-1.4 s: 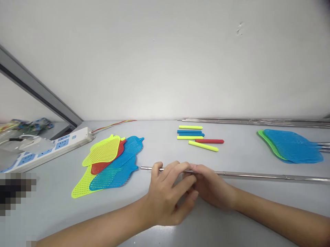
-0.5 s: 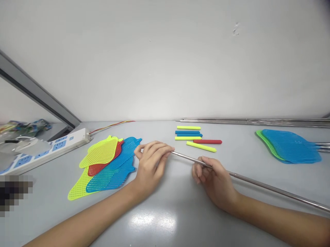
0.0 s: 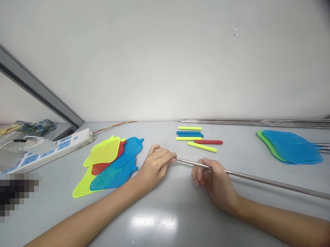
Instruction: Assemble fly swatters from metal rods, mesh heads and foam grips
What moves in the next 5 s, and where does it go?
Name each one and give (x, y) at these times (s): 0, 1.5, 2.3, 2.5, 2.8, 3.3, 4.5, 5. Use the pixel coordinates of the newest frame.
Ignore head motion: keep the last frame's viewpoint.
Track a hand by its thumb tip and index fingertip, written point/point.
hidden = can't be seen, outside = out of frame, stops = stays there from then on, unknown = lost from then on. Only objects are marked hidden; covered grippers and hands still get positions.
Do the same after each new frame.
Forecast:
left hand: (170, 158)/(177, 160) (176, 162)/(180, 164) (167, 151)/(167, 146) (167, 148)/(169, 152) (167, 148)/(170, 154) (159, 146)/(164, 155) (173, 154)/(168, 166) (174, 155)/(168, 168)
right hand: (203, 160)/(204, 178) (198, 156)/(194, 180) (197, 157)/(191, 182) (198, 155)/(193, 182) (199, 154)/(194, 179) (201, 153)/(196, 178) (200, 154)/(200, 178) (198, 154)/(200, 179)

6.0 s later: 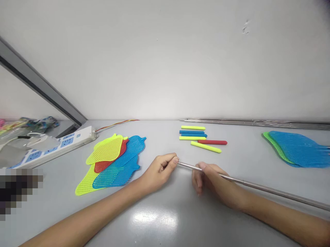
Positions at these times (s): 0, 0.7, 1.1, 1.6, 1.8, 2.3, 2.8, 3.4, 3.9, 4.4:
telescopic metal rod: (243, 183) (245, 177) (246, 181) (246, 179) (246, 179) (245, 175) (245, 178) (243, 171) (244, 166) (236, 175)
left hand: (180, 159)/(170, 171) (180, 157)/(173, 171) (173, 153)/(177, 163) (181, 162)/(179, 161) (181, 162)/(179, 162) (182, 161)/(178, 164) (181, 158)/(176, 162) (174, 152)/(171, 156) (171, 150)/(170, 155) (187, 177)/(188, 175)
right hand: (201, 162)/(201, 188) (199, 157)/(202, 182) (200, 157)/(199, 183) (201, 156)/(198, 184) (200, 156)/(199, 185) (200, 155)/(199, 183) (199, 156)/(202, 183) (213, 152)/(221, 174) (221, 148)/(224, 173) (202, 158)/(209, 184)

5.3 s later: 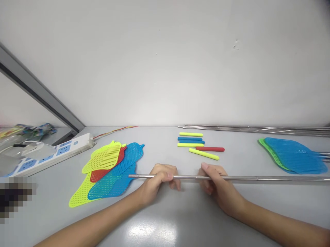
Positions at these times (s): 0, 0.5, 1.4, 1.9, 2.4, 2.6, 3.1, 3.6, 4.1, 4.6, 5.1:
telescopic metal rod: (229, 178) (228, 186) (224, 194) (223, 196) (222, 195) (220, 201) (219, 190) (216, 177) (213, 192) (213, 193) (213, 194)
left hand: (173, 176)/(181, 192) (176, 172)/(183, 204) (179, 184)/(173, 213) (182, 185)/(175, 215) unknown
right hand: (202, 164)/(210, 188) (200, 171)/(203, 209) (199, 184)/(211, 225) (198, 186)/(211, 225) (196, 186)/(209, 225) (194, 190)/(201, 226) (194, 187)/(205, 209) (207, 163)/(208, 194) (210, 173)/(206, 211) (209, 173)/(206, 212) (209, 175)/(206, 214)

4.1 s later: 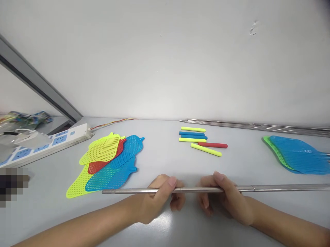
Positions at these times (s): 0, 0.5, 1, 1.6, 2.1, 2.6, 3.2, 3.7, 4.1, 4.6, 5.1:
telescopic metal rod: (217, 189) (217, 191) (216, 192) (216, 193) (217, 194) (218, 194) (218, 191) (223, 176) (222, 199) (222, 201) (222, 203)
left hand: (177, 176)/(177, 213) (177, 177)/(174, 215) (179, 180)/(170, 215) (181, 181)/(171, 214) (182, 183)/(172, 216) (184, 182)/(172, 214) (187, 185)/(175, 214) (163, 159)/(167, 191) (164, 160)/(170, 193) (172, 173)/(164, 206) (180, 181)/(183, 217)
right hand: (214, 170)/(208, 208) (213, 171)/(208, 209) (213, 172)/(208, 211) (210, 174)/(207, 213) (209, 174)/(205, 214) (207, 175)/(203, 214) (204, 174)/(200, 214) (204, 166)/(205, 192) (202, 181)/(197, 223) (205, 186)/(200, 229) (207, 187)/(200, 233)

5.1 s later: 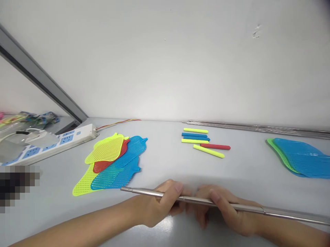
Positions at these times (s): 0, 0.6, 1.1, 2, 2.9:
telescopic metal rod: (225, 205) (226, 208) (228, 204) (230, 180) (235, 171)
left hand: (183, 182)/(186, 217) (189, 190)/(187, 223) (186, 182)/(186, 217) (187, 176)/(192, 210) (157, 153)/(168, 175)
right hand: (210, 189)/(203, 234) (209, 191)/(202, 237) (207, 188)/(199, 227) (200, 171)/(202, 203) (208, 162)/(211, 183)

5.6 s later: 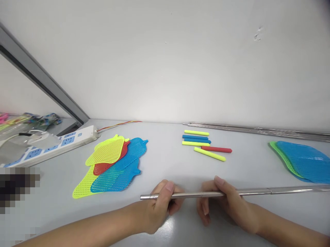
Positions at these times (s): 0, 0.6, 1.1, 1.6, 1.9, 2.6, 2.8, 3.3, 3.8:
telescopic metal rod: (238, 193) (239, 195) (240, 196) (241, 196) (240, 195) (239, 189) (240, 187) (240, 185) (243, 184)
left hand: (172, 181)/(169, 214) (174, 184)/(171, 217) (175, 187)/(171, 217) (183, 191)/(176, 222) (184, 192)/(177, 221) (182, 184)/(179, 216) (180, 181)/(179, 215) (183, 183)/(179, 216) (186, 184)/(186, 220)
right hand: (215, 174)/(209, 215) (214, 176)/(208, 222) (213, 177)/(206, 222) (213, 178)/(204, 224) (213, 178)/(203, 225) (210, 174)/(200, 216) (207, 175)/(201, 212) (207, 176)/(203, 209) (211, 186)/(207, 210)

